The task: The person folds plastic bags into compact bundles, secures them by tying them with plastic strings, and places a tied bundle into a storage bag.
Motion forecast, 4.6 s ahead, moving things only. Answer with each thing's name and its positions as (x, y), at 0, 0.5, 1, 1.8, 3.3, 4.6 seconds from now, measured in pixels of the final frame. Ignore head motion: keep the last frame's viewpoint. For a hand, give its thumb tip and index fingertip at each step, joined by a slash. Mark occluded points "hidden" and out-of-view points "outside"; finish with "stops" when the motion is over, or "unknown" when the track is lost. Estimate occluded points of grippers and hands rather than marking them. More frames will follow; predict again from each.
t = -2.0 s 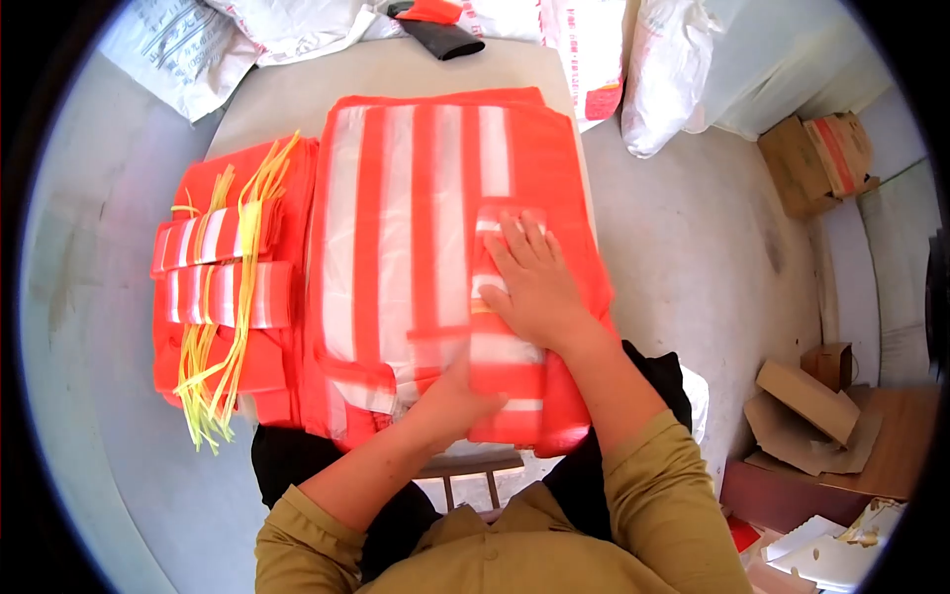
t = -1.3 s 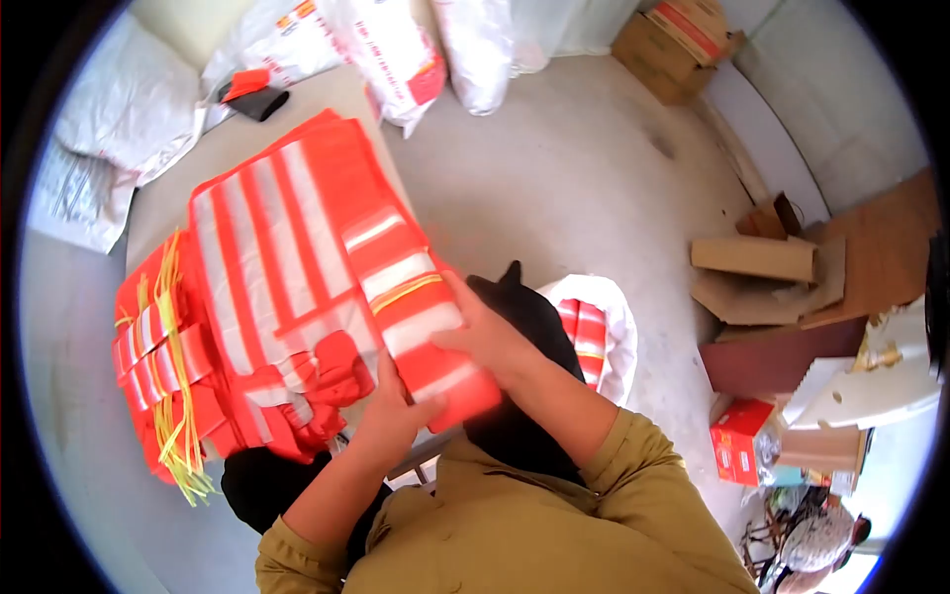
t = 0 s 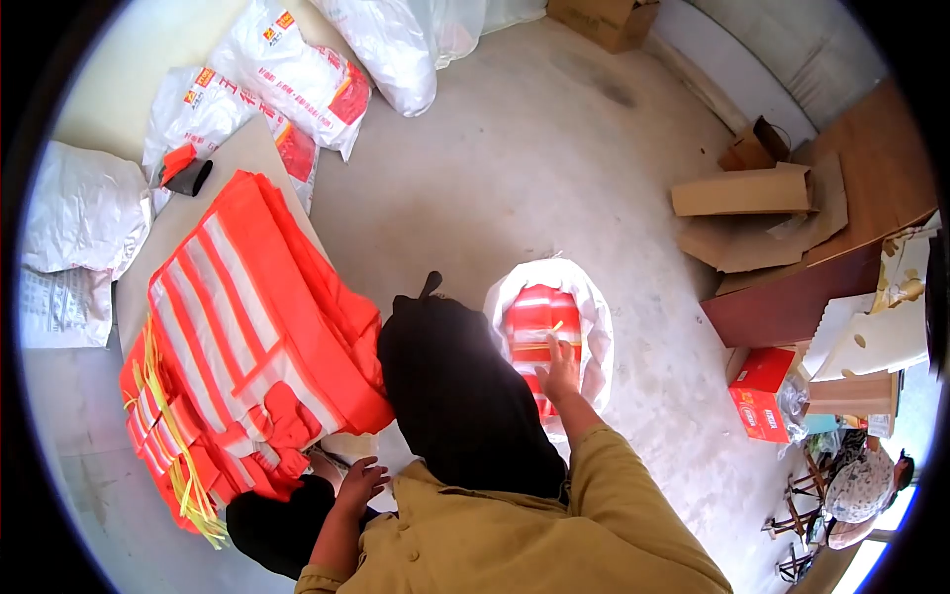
red-and-white bag bundle tied with yellow string: (546, 336) (544, 334) (543, 335) (543, 337) (533, 308) hidden
bunch of red-and-white striped plastic bags: (214, 319) (214, 319) (214, 319) (214, 319) (214, 319) (225, 341)
left hand: (379, 469)/(376, 459) (385, 473)/(380, 464) (388, 478)/(382, 468) (387, 479)/(381, 469) (402, 482)/(403, 465) (232, 426)/(221, 411)
right hand: (537, 370)/(551, 337) (525, 387)/(517, 364) (514, 399)/(503, 379) (516, 386)/(513, 365) (530, 318)/(531, 293) (269, 347)/(264, 339)

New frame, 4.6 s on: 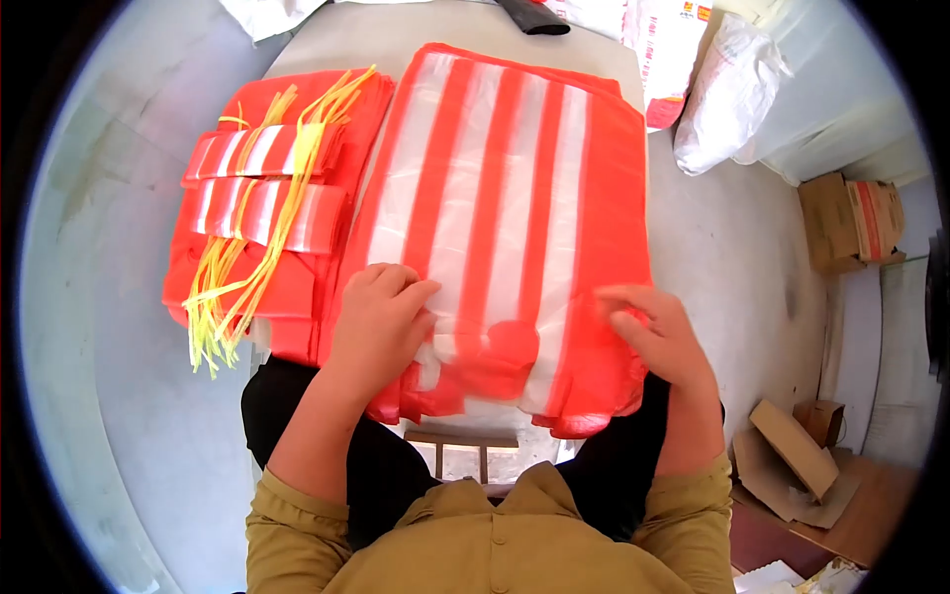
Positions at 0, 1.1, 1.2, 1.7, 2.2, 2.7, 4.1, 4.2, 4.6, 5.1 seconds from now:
bunch of red-and-white striped plastic bags: (485, 211) (475, 203) (474, 202) (474, 201) (473, 199) (479, 199) (476, 201) (478, 199) (478, 188) (475, 186)
left hand: (423, 315)/(431, 288) (369, 312)/(377, 308) (367, 317)/(371, 321) (442, 326)/(438, 304) (371, 260)/(379, 239) (328, 237)/(360, 216) (411, 291)/(407, 239) (430, 284)/(428, 238) (421, 275)/(437, 254) (431, 312)/(449, 287)
right hand: (611, 318)/(598, 296) (475, 343)/(461, 327) (476, 341)/(463, 329) (482, 328)/(476, 313) (484, 312)/(481, 296) (484, 306)/(481, 290) (478, 349)/(466, 344) (476, 346)/(466, 342) (476, 347)/(471, 338) (480, 319)/(477, 301)

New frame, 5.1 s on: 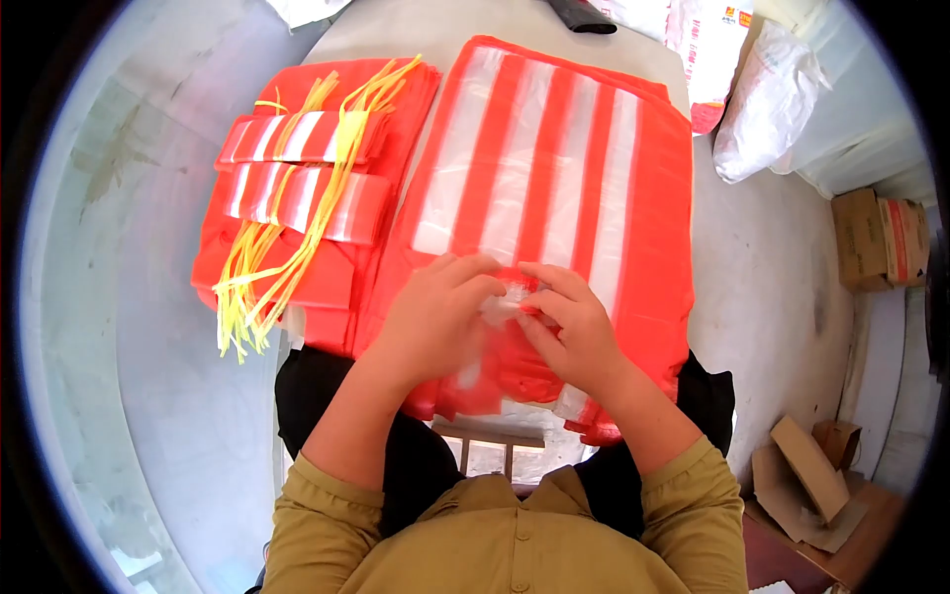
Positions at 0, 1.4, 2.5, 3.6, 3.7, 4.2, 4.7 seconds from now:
bunch of red-and-white striped plastic bags: (524, 184) (548, 190) (537, 188) stops
left hand: (478, 311)/(498, 286) (502, 298)/(508, 281) (501, 323)/(510, 302) (500, 328)/(509, 312) (500, 329)/(510, 312) (503, 330)/(503, 316) (503, 331)/(504, 317)
right hand: (526, 321)/(525, 302) (632, 321)/(625, 287) (586, 333)/(553, 308) (582, 295)/(554, 252) (584, 298)/(555, 253) (582, 298)/(550, 261) (581, 278)/(553, 249)

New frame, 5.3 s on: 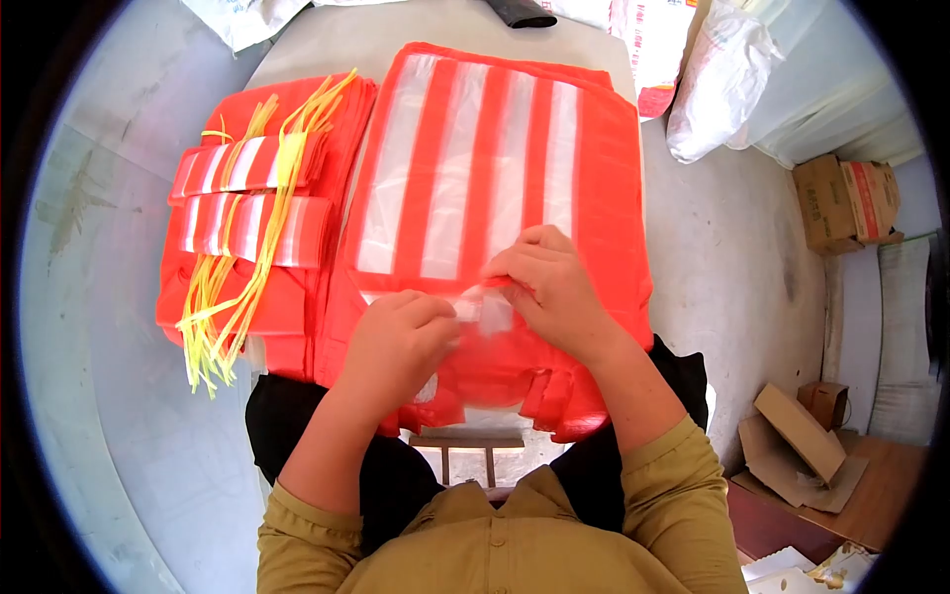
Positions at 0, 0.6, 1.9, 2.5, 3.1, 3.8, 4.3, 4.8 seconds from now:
bunch of red-and-white striped plastic bags: (472, 184) (472, 186) (468, 183) (472, 182) (500, 227) stops
left hand: (447, 346)/(451, 334) (452, 339)/(461, 322) (449, 318)/(453, 284) (434, 304)/(448, 278) (421, 324)/(415, 324) (402, 285)/(385, 307) (402, 279)/(391, 289) (396, 287)/(379, 298)
right hand: (501, 281)/(489, 269) (468, 308)/(451, 265) (477, 322)/(463, 292) (504, 301)/(488, 274) (556, 305)/(570, 307) (594, 286)/(595, 243) (600, 294)/(595, 257) (598, 282)/(596, 254)

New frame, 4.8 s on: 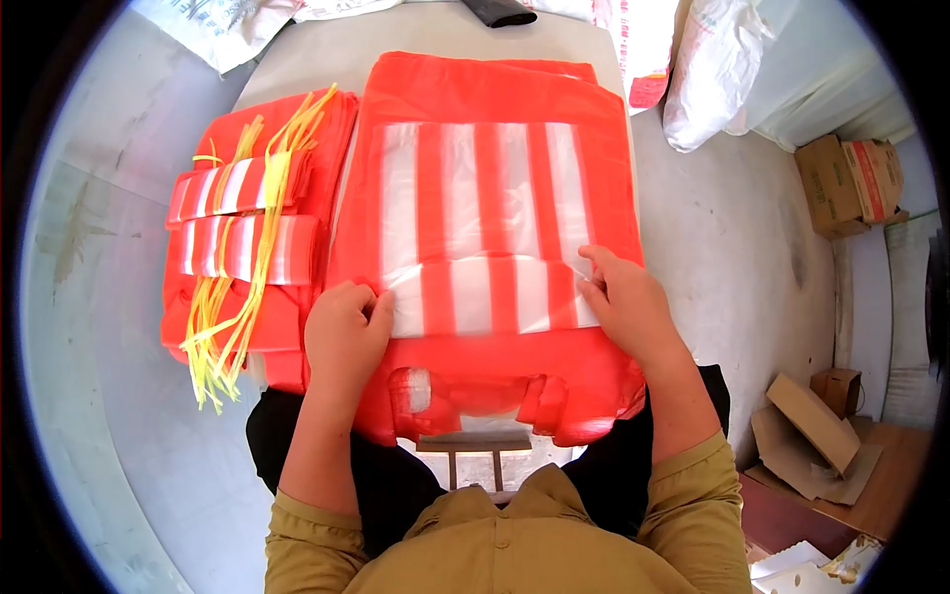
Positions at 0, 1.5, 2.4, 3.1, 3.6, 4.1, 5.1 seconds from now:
bunch of red-and-white striped plastic bags: (484, 233) (495, 262) (492, 257) (495, 291) (496, 297) (493, 287) (496, 283)
left hand: (384, 300)/(368, 312) (387, 301)/(373, 255) (421, 328)/(441, 278) (393, 339)/(398, 317) (386, 282)/(381, 279) (377, 268)/(369, 272) (471, 329)/(473, 286)
right hand: (588, 284)/(586, 255) (589, 281)/(595, 282) (548, 331)/(525, 288) (578, 337)/(543, 315) (609, 298)/(610, 295) (597, 268)/(605, 231) (448, 360)/(454, 274)

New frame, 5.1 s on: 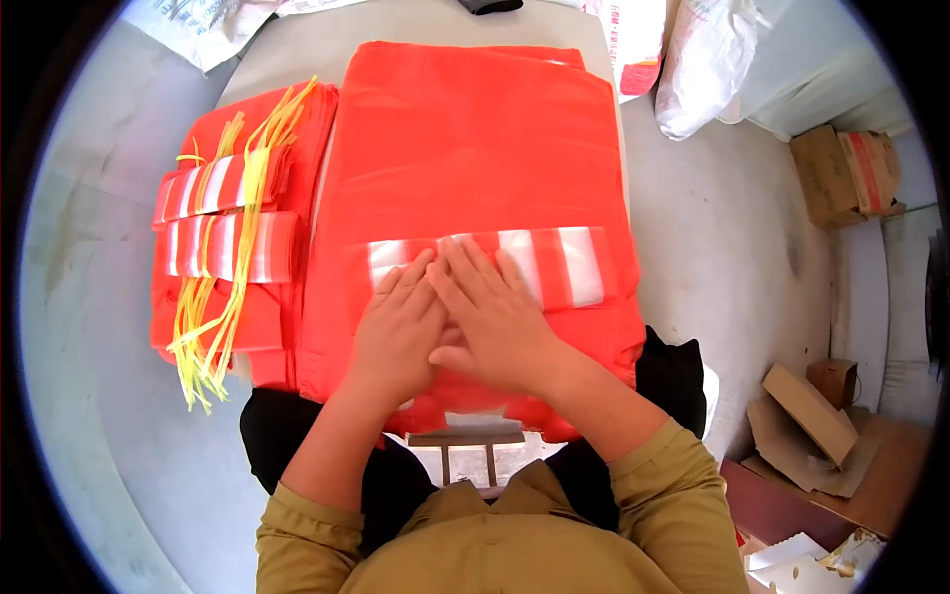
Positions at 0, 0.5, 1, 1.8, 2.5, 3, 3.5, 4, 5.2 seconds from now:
bunch of red-and-white striped plastic bags: (478, 276) (471, 276) (473, 274) (472, 271) (475, 260) (491, 257) (494, 272) (438, 289) (449, 285)
yellow plastic string: hidden hidden hidden hidden hidden (243, 246) (341, 267) (401, 269) (516, 258)
left hand: (454, 324)/(455, 279) (441, 330)/(431, 259) (399, 317)/(414, 259) (469, 359)/(458, 307) (269, 318)/(239, 296) (266, 312)/(251, 294) (396, 308)/(410, 294) (425, 313)/(410, 269) (407, 305)/(415, 287)
right hand: (430, 356)/(434, 268) (512, 325)/(520, 245) (536, 300)/(511, 271) (487, 288)/(528, 211) (495, 292)/(505, 220) (511, 276)/(528, 208) (511, 286)/(488, 235) (493, 302)/(491, 249) (525, 271)/(515, 249)

